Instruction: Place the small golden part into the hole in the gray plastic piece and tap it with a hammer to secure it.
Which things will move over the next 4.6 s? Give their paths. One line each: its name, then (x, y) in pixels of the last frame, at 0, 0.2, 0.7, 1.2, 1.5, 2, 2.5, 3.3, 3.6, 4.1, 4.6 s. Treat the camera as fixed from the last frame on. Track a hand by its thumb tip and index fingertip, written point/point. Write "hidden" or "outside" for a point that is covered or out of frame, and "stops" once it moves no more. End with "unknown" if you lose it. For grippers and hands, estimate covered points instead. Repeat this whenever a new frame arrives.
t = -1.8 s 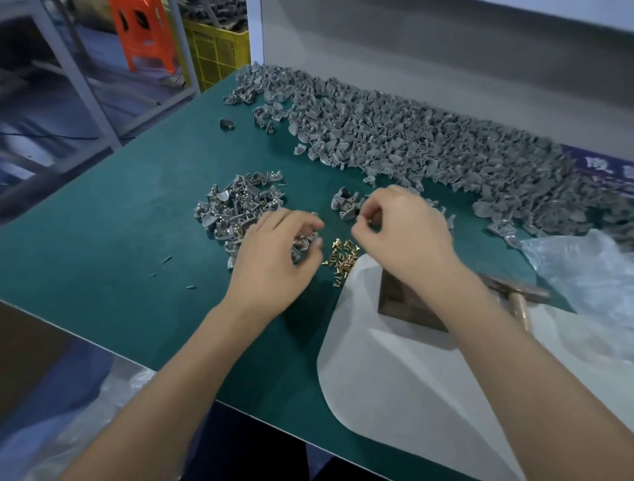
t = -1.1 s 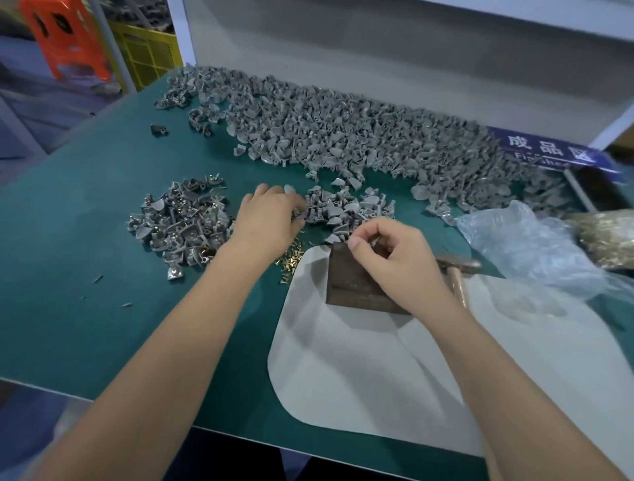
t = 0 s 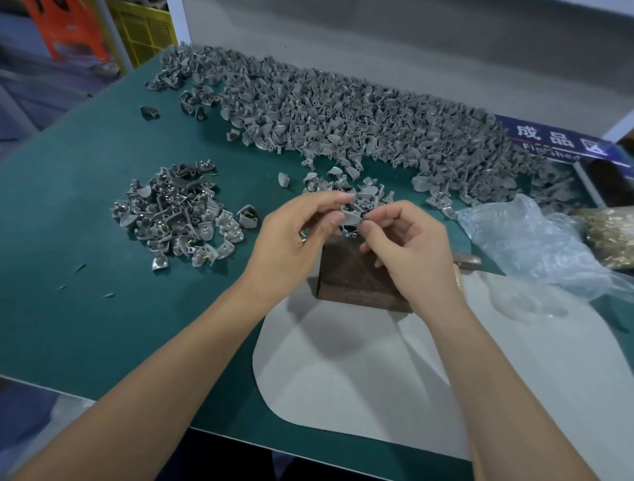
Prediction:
gray plastic piece: (350, 216) (354, 221) (344, 212) (331, 208) (347, 219) (354, 224) stops
left hand: (336, 212)/(350, 195) (340, 215)/(355, 206) (334, 208)/(347, 195) (324, 202)/(340, 195) (345, 217)/(352, 202) (347, 224)/(354, 211) (345, 226)/(349, 218) (339, 216)/(345, 211) (337, 221)/(345, 216) (346, 229)/(351, 218) (348, 228)/(350, 218)
right hand: (362, 225)/(366, 222) (364, 226)/(366, 217) (362, 225)/(362, 213) (362, 222)/(358, 226) (364, 222)/(362, 224) (366, 229)/(364, 227) (362, 230)/(359, 232) (359, 223)/(354, 219) (360, 226)/(352, 221) (362, 229)/(356, 225) (364, 227)/(358, 213)

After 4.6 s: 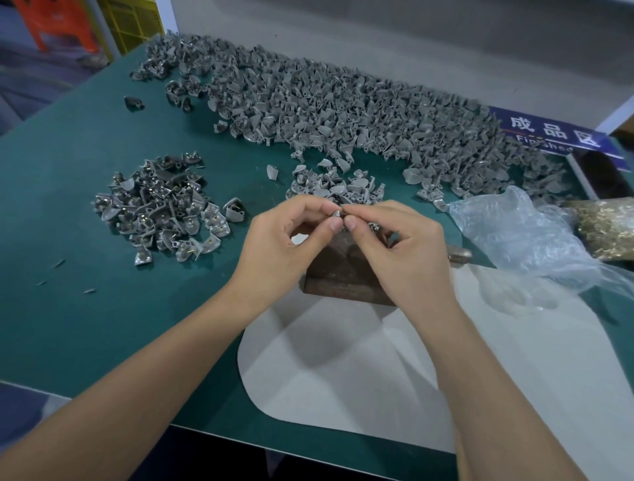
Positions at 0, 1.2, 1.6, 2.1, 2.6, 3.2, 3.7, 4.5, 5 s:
wooden-handled hammer: (458, 256) (402, 304) (395, 308) (411, 304) (399, 309) (420, 304) (400, 315) (405, 311) (414, 306)
gray plastic piece: (338, 215) (352, 250) stops
small golden part: (342, 211) (351, 247) stops
left hand: (335, 221)/(337, 210) (339, 251)/(338, 252) (340, 250)/(339, 251) (341, 249)/(343, 250) (338, 251)/(337, 245) stops
right hand: (351, 219)/(345, 205) (407, 291)/(378, 265) (404, 299)/(371, 271) (416, 291)/(383, 281) (404, 299)/(373, 268) (424, 287)/(390, 288) (405, 304)/(369, 284) (411, 295)/(377, 288) (420, 299)/(383, 276)

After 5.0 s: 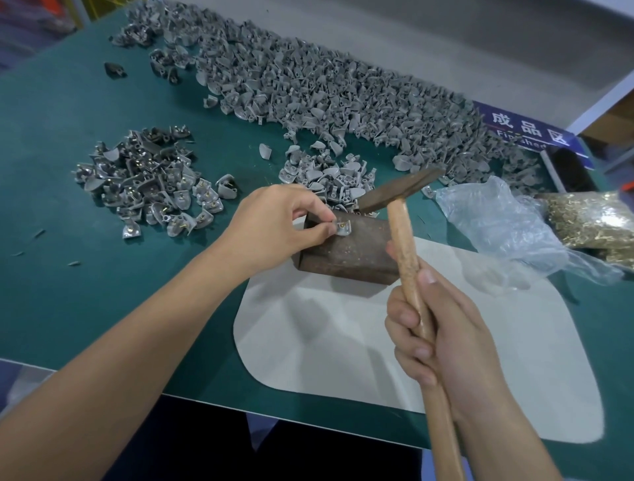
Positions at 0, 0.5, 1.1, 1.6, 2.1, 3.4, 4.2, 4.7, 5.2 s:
wooden-handled hammer: (410, 278) (411, 278) (399, 283) (396, 282) (398, 282) (399, 285) (411, 273) (407, 268) (403, 271)
right hand: (415, 272)/(380, 251) (414, 271)/(381, 254) (406, 276)/(373, 259) (403, 274)/(368, 257) (401, 274)/(369, 260) (403, 280)/(369, 254) (415, 266)/(379, 249) (411, 259)/(375, 255) (408, 264)/(371, 252)

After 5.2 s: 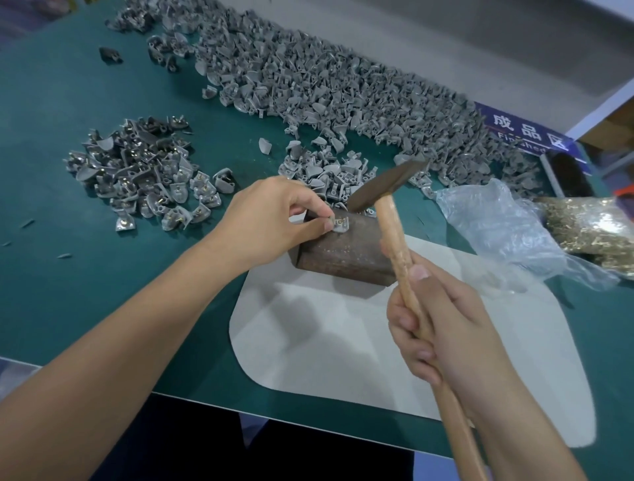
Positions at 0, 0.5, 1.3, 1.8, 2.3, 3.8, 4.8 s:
wooden-handled hammer: (405, 273) (397, 278) (453, 282) (427, 252) stops
gray plastic piece: (265, 146) (265, 146) (265, 146) (265, 146) (265, 146) hidden (318, 176)
left hand: (330, 222)/(330, 221) (330, 222)/(330, 222) (333, 220)/(330, 221) (272, 176)/(268, 174) (187, 210)/(176, 211) (263, 160)/(267, 138) (314, 187)/(322, 149)
right hand: (411, 266)/(373, 253) (406, 269)/(368, 249) (447, 280)/(436, 253) (371, 219)/(366, 204) (242, 205)/(236, 199) (321, 200)/(322, 200) (338, 190)/(335, 178)

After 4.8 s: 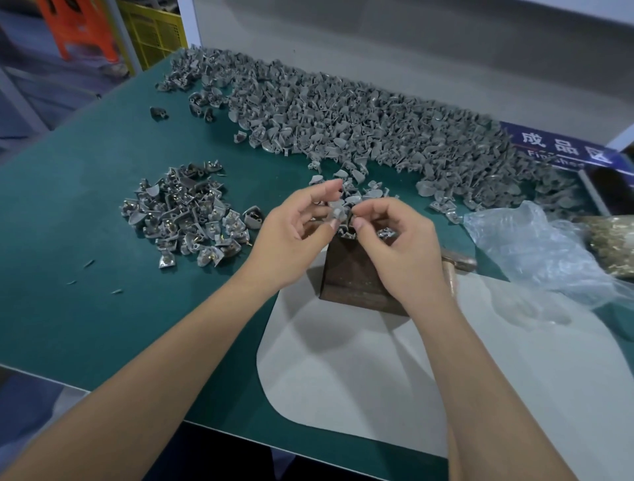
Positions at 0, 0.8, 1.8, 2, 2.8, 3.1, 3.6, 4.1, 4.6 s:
wooden-handled hammer: (451, 278) (451, 278) (451, 278) (451, 278) (451, 278) (451, 278) (451, 278) (451, 328) (500, 323)
gray plastic piece: (337, 211) (347, 214) (347, 227) (347, 227) (347, 231) (347, 227) (347, 220) (369, 266) (366, 261)
small golden part: hidden hidden hidden hidden (349, 225) (349, 220) (349, 216) (368, 264) (364, 259)
left hand: (335, 221)/(341, 186) (338, 216)/(347, 199) (336, 226)/(342, 213) (338, 225)/(342, 213) (340, 230)/(344, 221) (341, 227)/(343, 218) (343, 222)/(348, 211) (367, 264)/(364, 261) (358, 261)/(357, 259)
right hand: (358, 223)/(354, 212) (363, 213)/(358, 211) (356, 228)/(356, 227) (358, 224)/(355, 223) (363, 227)/(359, 229) (362, 225)/(358, 225) (359, 225)/(356, 223) (436, 306)/(457, 302) (492, 308)/(457, 294)

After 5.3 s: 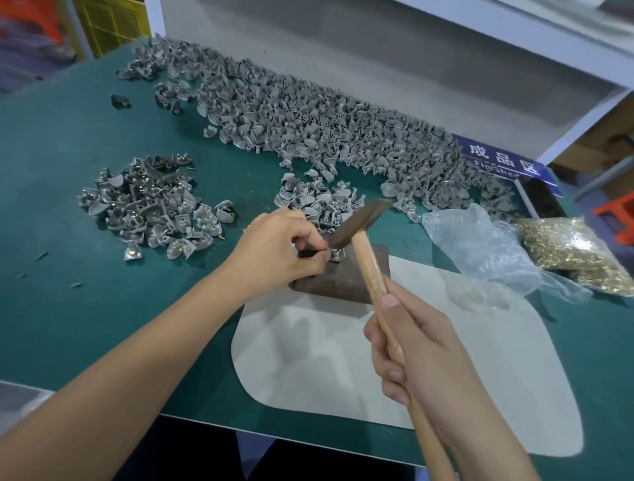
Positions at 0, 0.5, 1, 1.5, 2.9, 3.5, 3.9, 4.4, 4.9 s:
wooden-handled hammer: (380, 300) (398, 287) (375, 299) (394, 284) (393, 287) (395, 282) (377, 294) (394, 283) (387, 287)
right hand: (387, 292)/(361, 268) (403, 283)/(375, 275) (387, 298)/(359, 270) (398, 295)/(373, 265) (396, 304)/(378, 266) (400, 296)/(377, 270) (391, 301)/(365, 276) (401, 296)/(379, 269) (399, 298)/(373, 281)

